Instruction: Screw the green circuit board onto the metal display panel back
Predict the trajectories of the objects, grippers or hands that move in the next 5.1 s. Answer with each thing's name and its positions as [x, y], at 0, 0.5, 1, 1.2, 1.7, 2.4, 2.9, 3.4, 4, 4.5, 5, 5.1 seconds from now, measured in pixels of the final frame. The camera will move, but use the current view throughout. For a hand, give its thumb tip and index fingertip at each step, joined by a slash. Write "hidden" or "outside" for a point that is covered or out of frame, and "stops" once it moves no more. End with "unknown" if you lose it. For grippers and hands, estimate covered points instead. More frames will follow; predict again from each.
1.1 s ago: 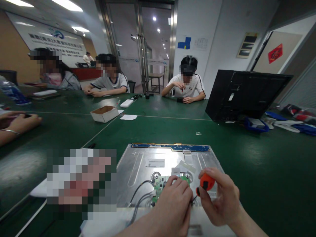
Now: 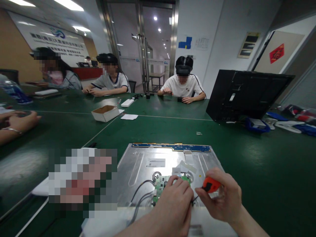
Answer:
orange and black screwdriver: [208, 186] [207, 186] [207, 183] [207, 185] [207, 183] [208, 185] [204, 180] [203, 181] [205, 183] [207, 185] [209, 187] [209, 186]
right hand: [203, 188]/[208, 175] [202, 186]/[208, 174] [202, 186]/[208, 169] [202, 184]/[205, 168] [204, 186]/[207, 168] [203, 184]/[207, 170] [205, 184]/[205, 166] [207, 187]/[204, 167] [208, 188]/[205, 166] [204, 186]/[204, 168] [204, 182]/[206, 169] [202, 181]/[206, 169]

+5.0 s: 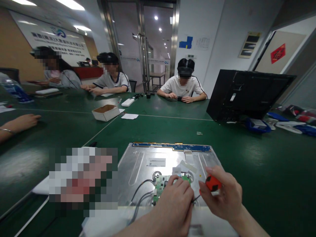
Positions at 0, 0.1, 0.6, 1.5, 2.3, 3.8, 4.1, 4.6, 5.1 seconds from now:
orange and black screwdriver: [210, 187] [210, 186] [207, 182] [207, 184] [207, 186] [205, 182] [204, 182] [203, 183] [205, 185]
right hand: [204, 182]/[207, 169] [203, 181]/[206, 169] [210, 186]/[205, 167] [208, 185]/[206, 169] [212, 190]/[207, 171] [202, 183]/[205, 166] [208, 187]/[204, 167] [207, 186]/[203, 168] [208, 190]/[205, 171]

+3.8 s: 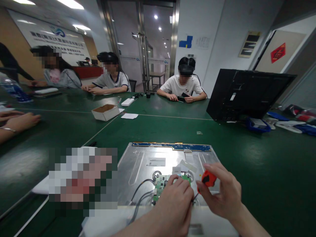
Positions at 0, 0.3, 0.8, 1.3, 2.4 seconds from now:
right hand: [202, 182]/[205, 166] [208, 186]/[204, 166] [207, 186]/[203, 168] [208, 190]/[205, 171] [211, 185]/[205, 168]

